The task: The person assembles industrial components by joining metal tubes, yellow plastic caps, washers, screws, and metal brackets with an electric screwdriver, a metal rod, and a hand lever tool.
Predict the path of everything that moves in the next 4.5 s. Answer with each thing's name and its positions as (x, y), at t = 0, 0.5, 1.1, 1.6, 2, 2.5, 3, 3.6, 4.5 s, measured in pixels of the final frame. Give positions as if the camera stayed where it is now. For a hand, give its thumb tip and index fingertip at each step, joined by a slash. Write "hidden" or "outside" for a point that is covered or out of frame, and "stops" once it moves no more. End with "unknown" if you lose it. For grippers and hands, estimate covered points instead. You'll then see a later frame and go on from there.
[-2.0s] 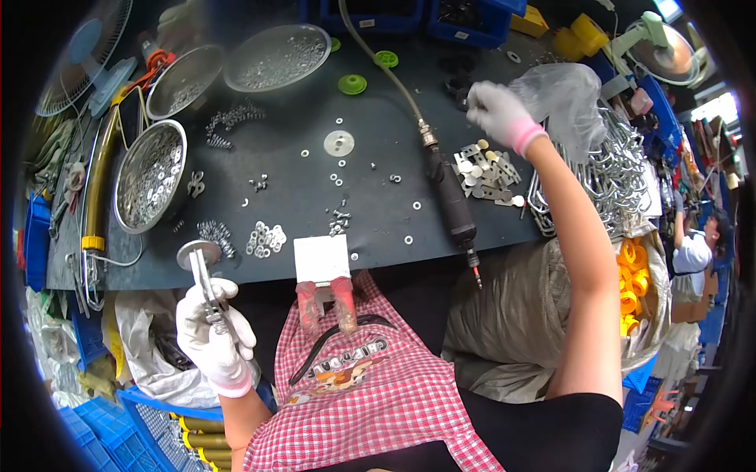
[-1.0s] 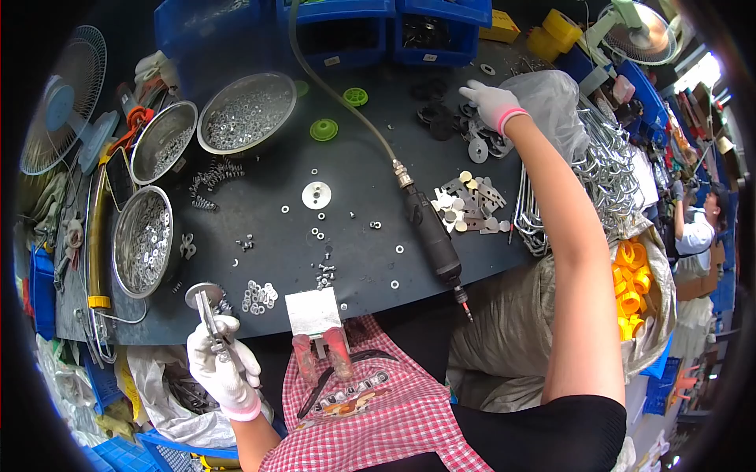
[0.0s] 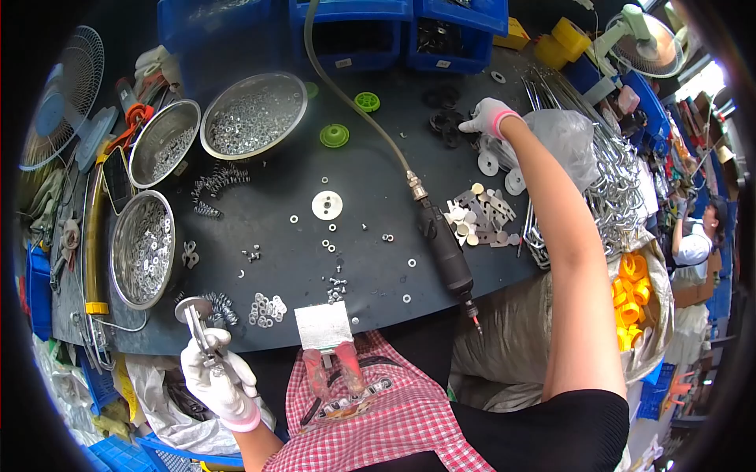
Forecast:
metal caulking gun handle with lever: (203, 346) (193, 350) (199, 347) (198, 354) (208, 347) (202, 353) (243, 301) (335, 400) (312, 396)
clear plastic bag: (558, 144) (558, 144) (558, 144) (558, 144) (548, 147) (532, 142) (543, 142) stops
left hand: (214, 365)/(206, 339) (204, 366)/(198, 341) (210, 366)/(202, 340) (210, 379)/(201, 349) (216, 365)/(212, 341) (210, 373)/(205, 348) (261, 341)/(243, 306) (347, 413)/(341, 397) (317, 408)/(311, 396)
right hand: (464, 133)/(481, 123) (484, 121)/(491, 116) (469, 129)/(481, 123) (458, 126)/(469, 121) (517, 135)/(527, 134) (520, 109)/(522, 99) (297, 370)/(298, 345) (388, 417)/(368, 404) (353, 430)/(351, 426)

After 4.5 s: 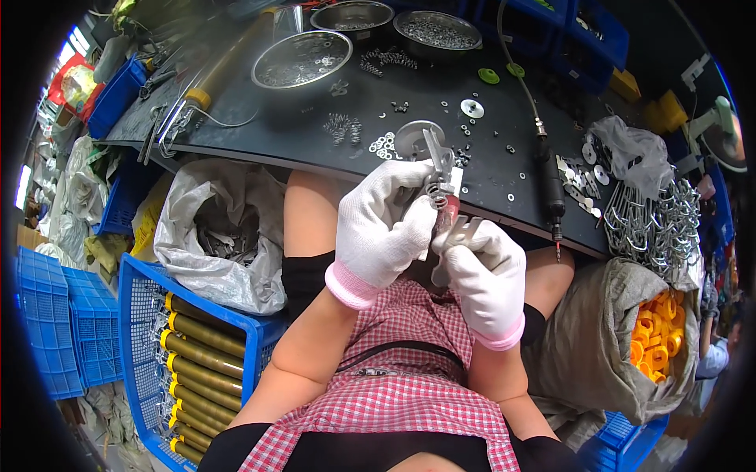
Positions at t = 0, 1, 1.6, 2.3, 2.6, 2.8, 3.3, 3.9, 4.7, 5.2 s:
metal caulking gun handle with lever: (437, 175) (455, 200) (325, 229) (273, 206) (271, 199) (308, 169) (430, 150) (460, 195) (393, 227) (399, 226)
small metal bracket: hidden hidden hidden (343, 99) (345, 99) (325, 130) (403, 188) hidden hidden hidden
left hand: (427, 199)/(433, 179) (456, 270)/(448, 205) (338, 262)/(323, 224) (292, 227)/(265, 202) (285, 224)/(263, 194) (318, 200)/(309, 162) (434, 192)/(433, 144) (440, 245)/(480, 206) (377, 256)/(397, 224) (382, 258)/(398, 221)
right hand: (445, 247)/(444, 242) (452, 236)/(441, 248) (380, 96)/(385, 93) (348, 102)/(349, 91) (353, 98)/(357, 96) (336, 123)/(331, 121) (416, 199)/(410, 172) (482, 227)/(484, 220) (569, 288)/(575, 279) (646, 196)/(649, 191)

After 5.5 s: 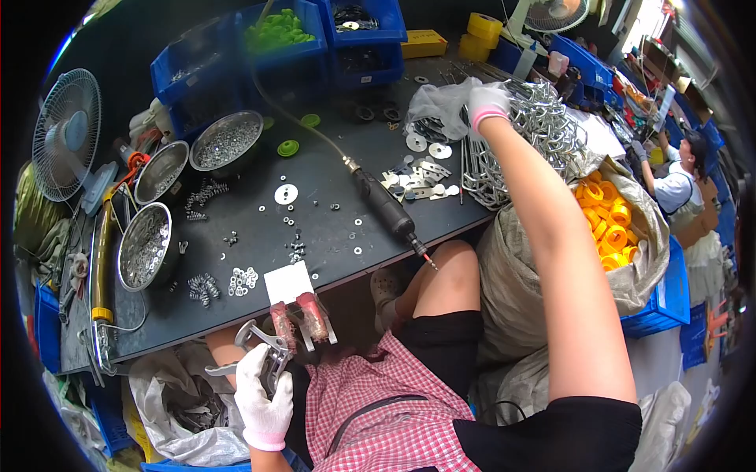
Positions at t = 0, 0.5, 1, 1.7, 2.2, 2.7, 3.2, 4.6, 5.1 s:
metal caulking gun handle with lever: (269, 354) (266, 346) (273, 346) (278, 342) (273, 349) (276, 334) (284, 327) (235, 293) (266, 300)
clear plastic bag: (446, 106) (424, 119) (473, 132) (483, 115) (492, 117) stops
long hooked metal rod: hidden hidden hidden hidden hidden (520, 202) (497, 233) (330, 311) (354, 316)
left hand: (291, 368)/(275, 338) (284, 371)/(262, 342) (284, 371)/(267, 341) (290, 367)/(272, 336) (293, 371)/(268, 340) (297, 363)/(271, 327) (301, 352)/(274, 309) (266, 316)/(230, 292) (288, 325)/(254, 295)
right hand: (524, 104)/(539, 98) (413, 137)/(418, 127) (514, 158)/(521, 151) (533, 115)/(534, 115) (537, 206)/(553, 220) (548, 177)/(545, 179) (457, 355)/(475, 315) (398, 355)/(383, 329) (401, 355)/(386, 330)

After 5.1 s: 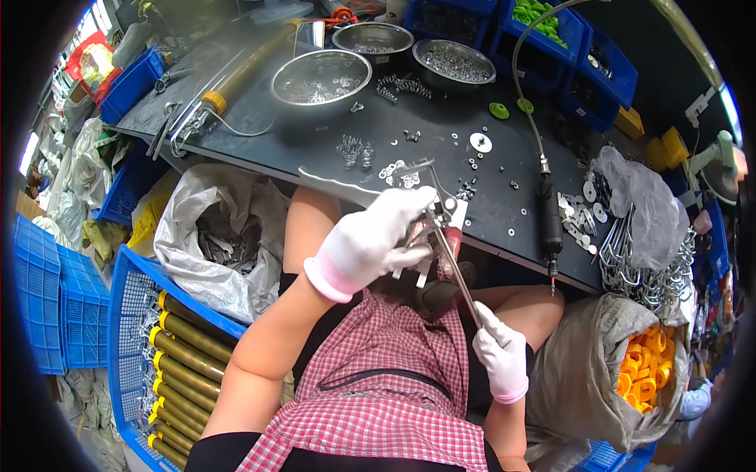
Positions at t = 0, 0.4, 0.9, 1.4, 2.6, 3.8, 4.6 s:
metal caulking gun handle with lever: (428, 205) (409, 204) (401, 196) (405, 199) (474, 130) (386, 245) (418, 274)
long hooked metal rod: (457, 275) (441, 273) (435, 262) (436, 265) hidden hidden hidden
left hand: (421, 241)/(428, 193) (413, 240)/(408, 193) (404, 229)/(401, 183) (402, 226)/(403, 181) (458, 208)/(542, 155) (434, 210)/(437, 209) (382, 101)/(386, 101)
right hand: (473, 333)/(471, 305) (458, 340)/(458, 307) (462, 333)/(460, 297) (458, 327)/(459, 296) (516, 204)/(504, 206) (617, 323)/(628, 311) (634, 344)/(638, 336)

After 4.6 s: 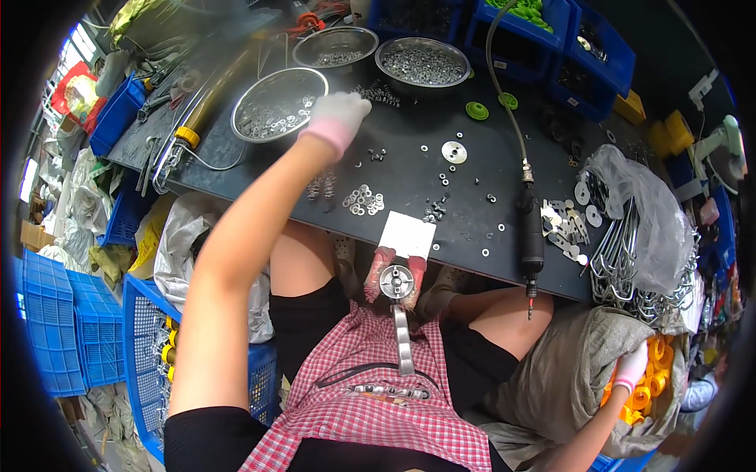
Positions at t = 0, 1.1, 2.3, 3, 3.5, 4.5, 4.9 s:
metal caulking gun handle with lever: (398, 289) (376, 294) (392, 310) (400, 314) (401, 319) (401, 318) (397, 335)
yellow plastic cap: hidden (389, 359) (565, 201) (423, 324) (415, 310) (464, 296) (401, 277)
black plastic ring: hidden hidden (552, 167) (413, 296) (399, 289) (402, 286) (405, 283)
left hand: (349, 116)/(354, 113) (388, 276)/(389, 254) (411, 296)/(406, 282) (417, 307)/(398, 259) (407, 321)/(403, 263) (405, 306)/(400, 261) (408, 314)/(390, 245)
right hand: (632, 348)/(637, 339) (377, 353)/(368, 346) (556, 174)/(560, 156) (427, 314)/(432, 308) (415, 310)/(417, 305) (471, 308)/(486, 292) (419, 309)/(416, 298)

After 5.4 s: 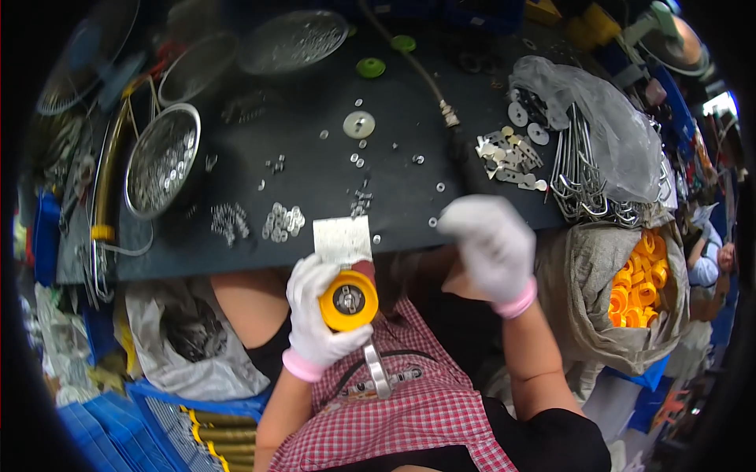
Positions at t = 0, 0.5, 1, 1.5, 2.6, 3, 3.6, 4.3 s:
metal caulking gun handle with lever: (369, 348) (371, 360) (352, 358) (359, 363) (360, 373) stops
black electric screwdriver: (467, 165) (467, 165) (467, 165) (474, 156) (537, 256) (618, 334) (582, 368) (549, 275)
small metal screw: hidden hidden hidden hidden hidden hidden (372, 339) (381, 289)
left hand: (376, 327)/(333, 270) (381, 329)/(337, 271) (377, 315)/(339, 259) (381, 324)/(337, 261) (368, 208)/(373, 192) (368, 340)/(371, 314) (364, 357)/(385, 324) (370, 349)/(349, 317)
right hand: (469, 226)/(458, 216) (513, 111)/(524, 113) (354, 297)/(363, 289) (464, 171)/(488, 147) (566, 264)/(531, 210) (676, 358)/(693, 214) (638, 416)/(648, 314) (607, 295)/(592, 225)

